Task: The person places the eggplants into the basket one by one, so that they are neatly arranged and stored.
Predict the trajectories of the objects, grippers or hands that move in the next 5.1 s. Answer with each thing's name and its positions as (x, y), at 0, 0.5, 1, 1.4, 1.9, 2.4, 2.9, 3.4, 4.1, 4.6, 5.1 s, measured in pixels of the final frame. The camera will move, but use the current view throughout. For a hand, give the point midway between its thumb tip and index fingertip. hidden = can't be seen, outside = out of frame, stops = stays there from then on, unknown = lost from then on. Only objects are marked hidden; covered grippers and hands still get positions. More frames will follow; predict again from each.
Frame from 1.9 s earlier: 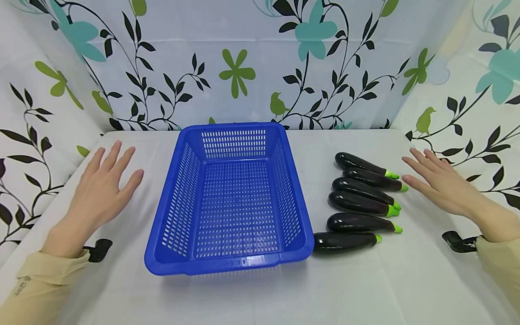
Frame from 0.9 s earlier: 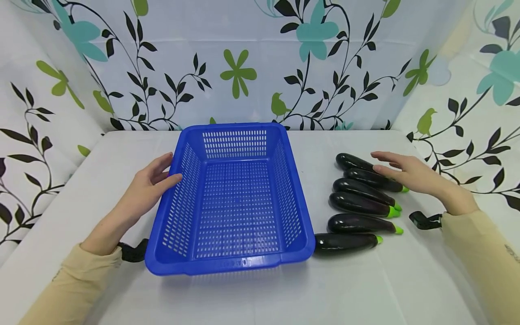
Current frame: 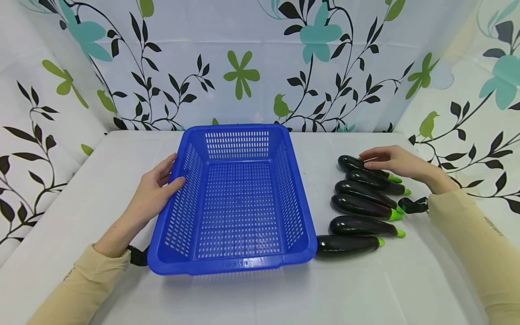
dark purple eggplant with green stem: (366, 168) (366, 167) (366, 167) (368, 163) (362, 155) (344, 145) (321, 136) (297, 130) (262, 130) (236, 140) (234, 158)
right hand: (358, 161) (356, 163) (356, 163) (357, 159) (351, 151) (333, 141) (311, 133) (288, 127) (251, 126) (226, 137) (222, 154)

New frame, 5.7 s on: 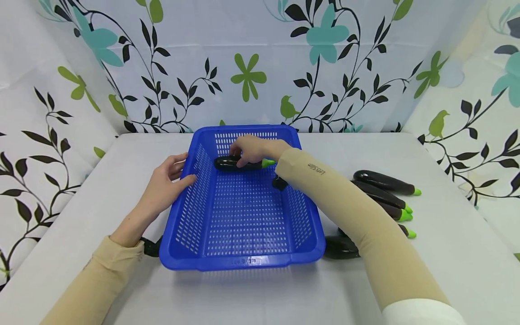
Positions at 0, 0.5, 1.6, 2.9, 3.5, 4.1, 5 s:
dark purple eggplant with green stem: (241, 163) (238, 164) (238, 178) stops
left hand: (188, 163) (192, 145) stops
right hand: (230, 162) (229, 161) (227, 141) (318, 140) (345, 155) (372, 164) (378, 177)

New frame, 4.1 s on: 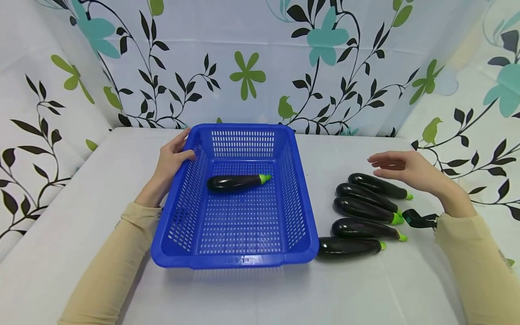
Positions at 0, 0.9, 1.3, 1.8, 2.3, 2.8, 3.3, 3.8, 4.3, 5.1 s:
dark purple eggplant with green stem: (378, 186) (378, 186) (378, 185) (377, 185) (377, 185) (377, 183) (378, 181) (376, 167) (362, 157) (335, 152)
right hand: (367, 167) (373, 180) (370, 182) (369, 183) (369, 182) (370, 181) (370, 178) (368, 164) (352, 154) (326, 149)

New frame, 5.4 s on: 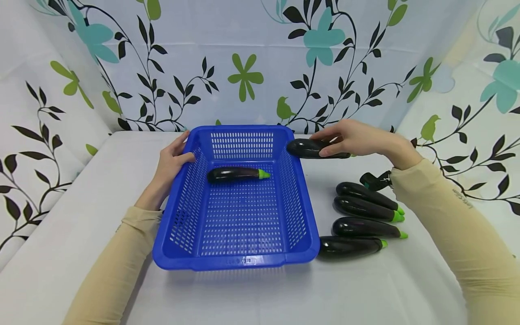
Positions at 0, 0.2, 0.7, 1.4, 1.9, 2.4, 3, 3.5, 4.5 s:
dark purple eggplant with green stem: (319, 149) (313, 150) (294, 148) (257, 148) (236, 152) (229, 166) (231, 175) (236, 177) (236, 172)
right hand: (311, 148) (305, 148) (286, 147) (248, 147) (226, 151) (218, 166) (219, 175) (225, 175) (229, 167)

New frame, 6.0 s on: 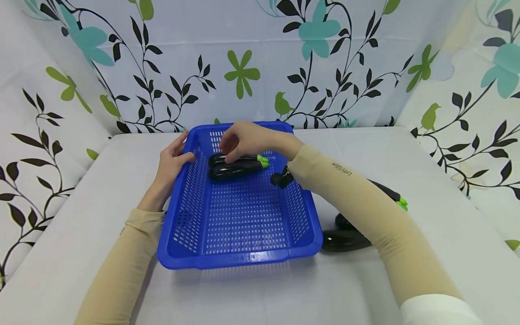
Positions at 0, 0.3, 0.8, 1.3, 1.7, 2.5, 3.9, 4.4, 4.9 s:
dark purple eggplant with green stem: (386, 190) (386, 190) (386, 190) (386, 190) (386, 190) (386, 190) (365, 185) stops
right hand: (219, 156) (227, 154) (247, 145) (280, 145) (308, 154) (356, 174) (363, 185) stops

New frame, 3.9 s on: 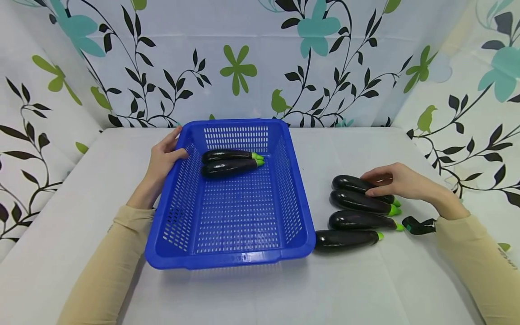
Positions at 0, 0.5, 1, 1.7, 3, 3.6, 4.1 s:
dark purple eggplant with green stem: (362, 188) (365, 188) (365, 187) (365, 187) (365, 184) (356, 171) (344, 160)
right hand: (359, 186) (359, 186) (359, 186) (360, 184) (361, 181) (350, 168) (338, 156)

